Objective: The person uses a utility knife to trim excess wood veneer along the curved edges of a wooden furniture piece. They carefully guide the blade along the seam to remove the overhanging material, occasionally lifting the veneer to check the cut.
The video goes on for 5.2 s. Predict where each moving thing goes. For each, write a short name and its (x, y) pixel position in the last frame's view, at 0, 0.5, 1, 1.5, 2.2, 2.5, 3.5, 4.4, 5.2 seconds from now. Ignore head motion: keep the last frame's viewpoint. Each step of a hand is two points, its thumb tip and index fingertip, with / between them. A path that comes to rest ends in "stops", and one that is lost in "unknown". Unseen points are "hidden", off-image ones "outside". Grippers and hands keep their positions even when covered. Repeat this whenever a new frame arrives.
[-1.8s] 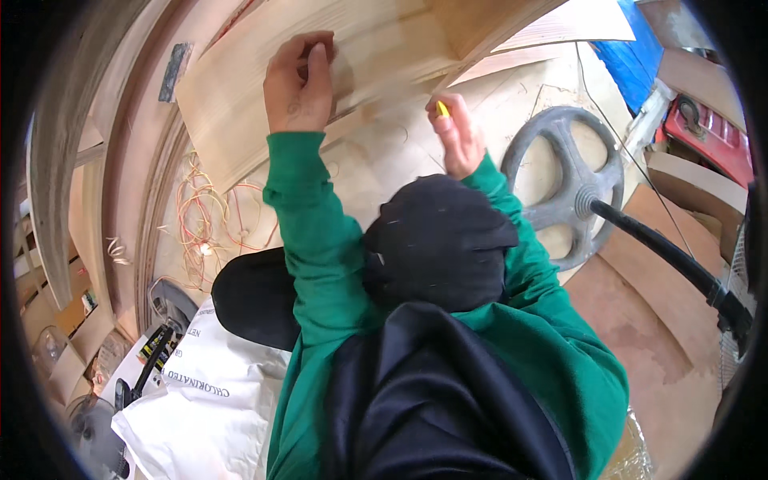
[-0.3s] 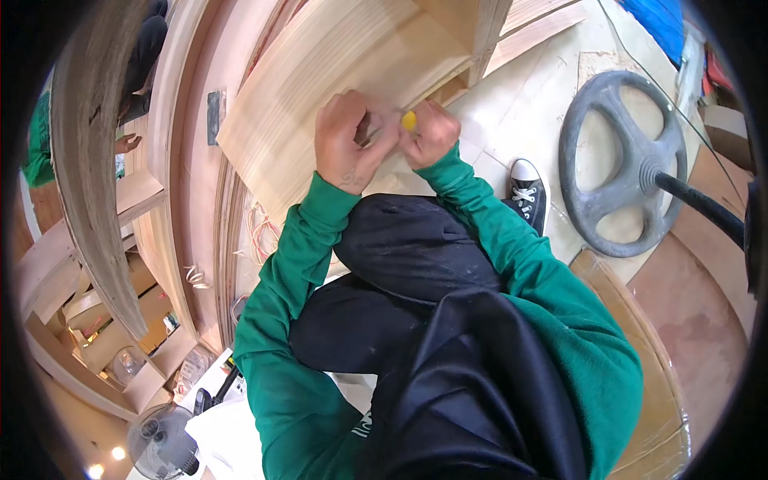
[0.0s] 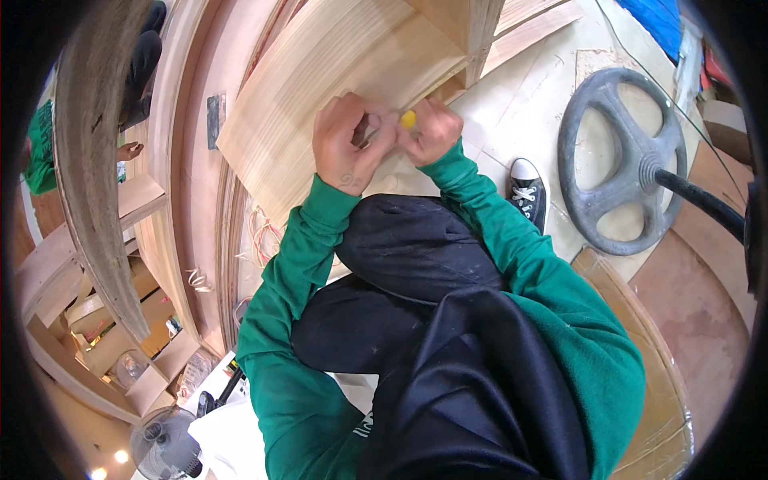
yellow utility knife: (408, 119) (483, 124) outside outside hidden hidden (358, 11) outside outside
left hand: (395, 121)/(381, 121) (380, 138)/(377, 94) (371, 199)/(394, 185) (363, 105)/(389, 81) (381, 74)/(396, 66) (393, 68)/(413, 67) (391, 63)/(408, 55) (408, 63)/(423, 49) (385, 78)/(406, 64)
right hand: (388, 126)/(411, 117) (484, 137)/(475, 112) (340, 139)/(329, 127) (390, 94)/(392, 75) (400, 97)/(393, 82) (403, 98)/(402, 79) (397, 94)/(395, 85) (424, 74)/(428, 66) (421, 78)/(414, 66)

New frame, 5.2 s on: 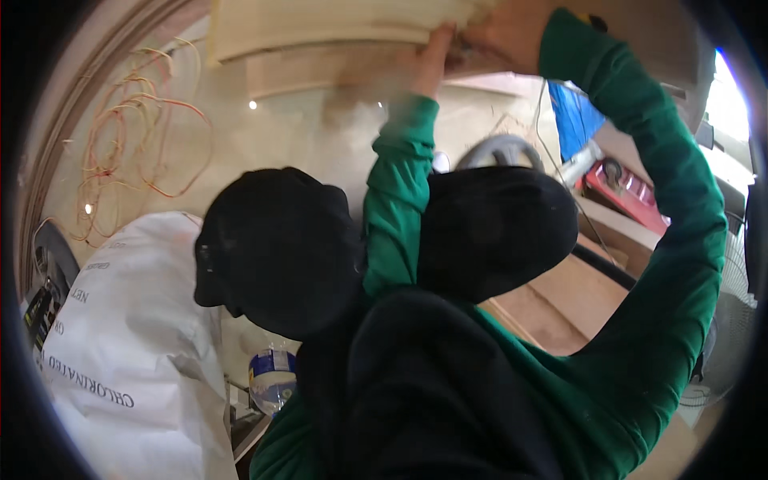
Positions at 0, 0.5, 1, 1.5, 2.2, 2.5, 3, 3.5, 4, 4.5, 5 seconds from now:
yellow utility knife: (589, 20) hidden hidden hidden hidden hidden hidden (480, 36) (591, 121) (527, 84) outside
left hand: (448, 25)/(447, 31) (445, 21)/(448, 29) (450, 21)/(453, 24) (452, 20)/(449, 22) (461, 18)/(456, 21) (450, 15)/(448, 20) (438, 16)/(439, 23) (441, 22)/(436, 33) (405, 20)/(386, 21) (355, 32)/(352, 32) (331, 6)/(335, 6)
right hand: (486, 50)/(484, 39) (489, 44)/(499, 37) (488, 48)/(492, 40) (490, 46)/(492, 39) (502, 44)/(498, 36) (488, 43)/(485, 35) (473, 46)/(479, 37) (500, 39)/(492, 30) (588, 136)/(565, 118) (532, 96)/(519, 60) outside

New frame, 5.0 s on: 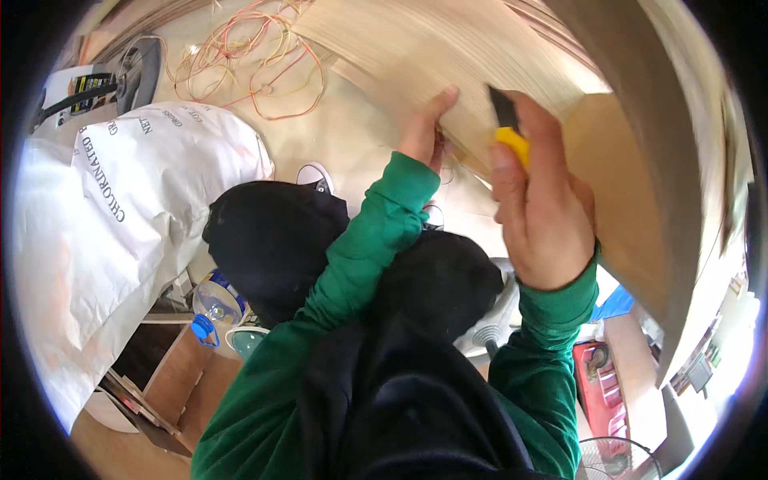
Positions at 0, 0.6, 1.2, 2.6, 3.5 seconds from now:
yellow utility knife: (511, 140) (458, 113) (483, 143) (499, 138) (498, 138)
left hand: (451, 91)/(460, 88) (486, 185)/(464, 154) (452, 142)/(494, 128) (487, 152)/(536, 151) (465, 149)/(523, 153)
right hand: (498, 155)/(504, 105) (464, 129)/(464, 106) (488, 150)/(498, 141) (500, 153)/(509, 141) (501, 152)/(509, 141)

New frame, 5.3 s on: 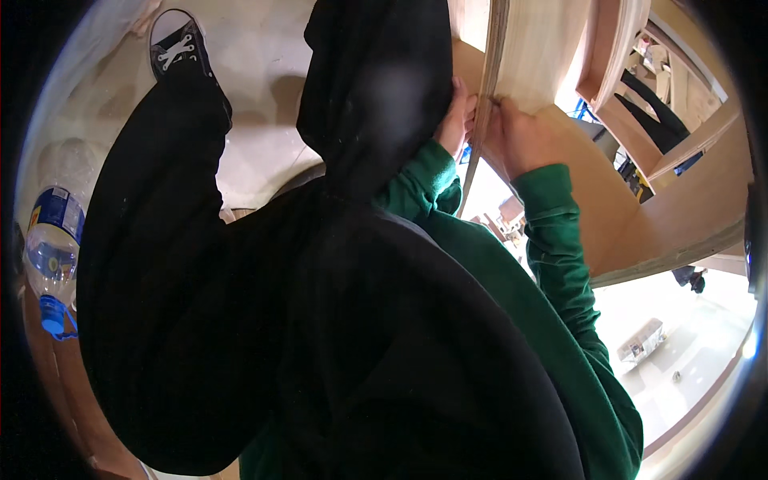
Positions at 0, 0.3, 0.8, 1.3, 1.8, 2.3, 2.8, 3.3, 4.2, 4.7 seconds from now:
yellow utility knife: (497, 103) (497, 106) (497, 106) (497, 109) (496, 112) (496, 113) (496, 116) stops
right hand: (488, 116)/(500, 109) (495, 116)/(500, 108) (493, 121)/(501, 111) (494, 118)/(501, 112) (491, 123)/(502, 117) (491, 122)/(501, 120) (497, 127)/(504, 126) (491, 126)/(498, 120) (500, 134)/(504, 125) (501, 131)/(502, 120)

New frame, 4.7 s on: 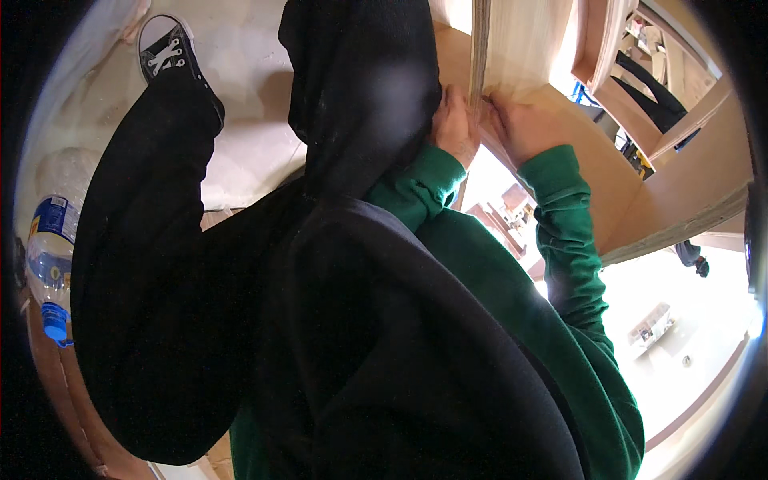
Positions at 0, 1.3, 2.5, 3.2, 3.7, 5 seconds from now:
left hand: (464, 107)/(464, 99) (479, 102)/(483, 97) (476, 98)/(484, 92) (481, 69)/(474, 96) (482, 68)/(475, 94) (487, 71)/(482, 94)

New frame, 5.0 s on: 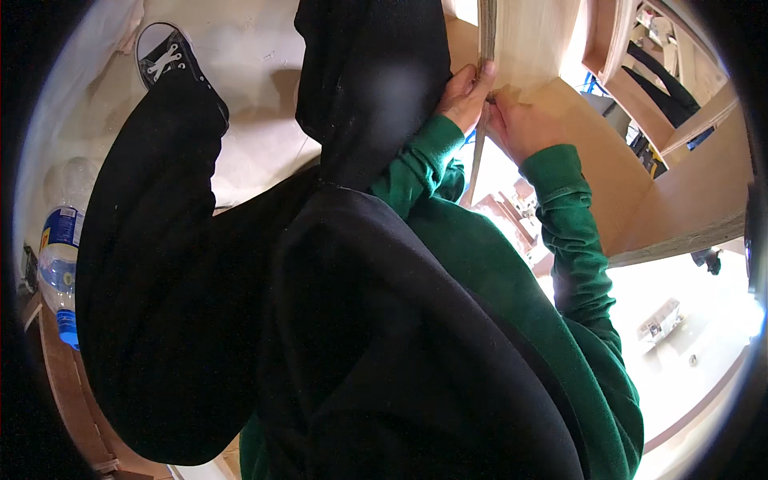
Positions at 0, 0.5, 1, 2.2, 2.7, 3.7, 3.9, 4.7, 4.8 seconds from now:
yellow utility knife: (492, 101) (492, 104) (493, 105) (628, 117) (637, 123) (496, 92) stops
left hand: (494, 67)/(489, 90) (493, 64)/(489, 90) (489, 64)/(484, 91) (458, 40)/(460, 7) (484, 69)/(506, 59) (516, 47)/(500, 28) stops
right hand: (489, 111)/(502, 109) (489, 112)/(505, 112) (487, 110)/(501, 111) (637, 119)/(622, 83) (653, 134)/(643, 106) (502, 103)/(505, 90) stops

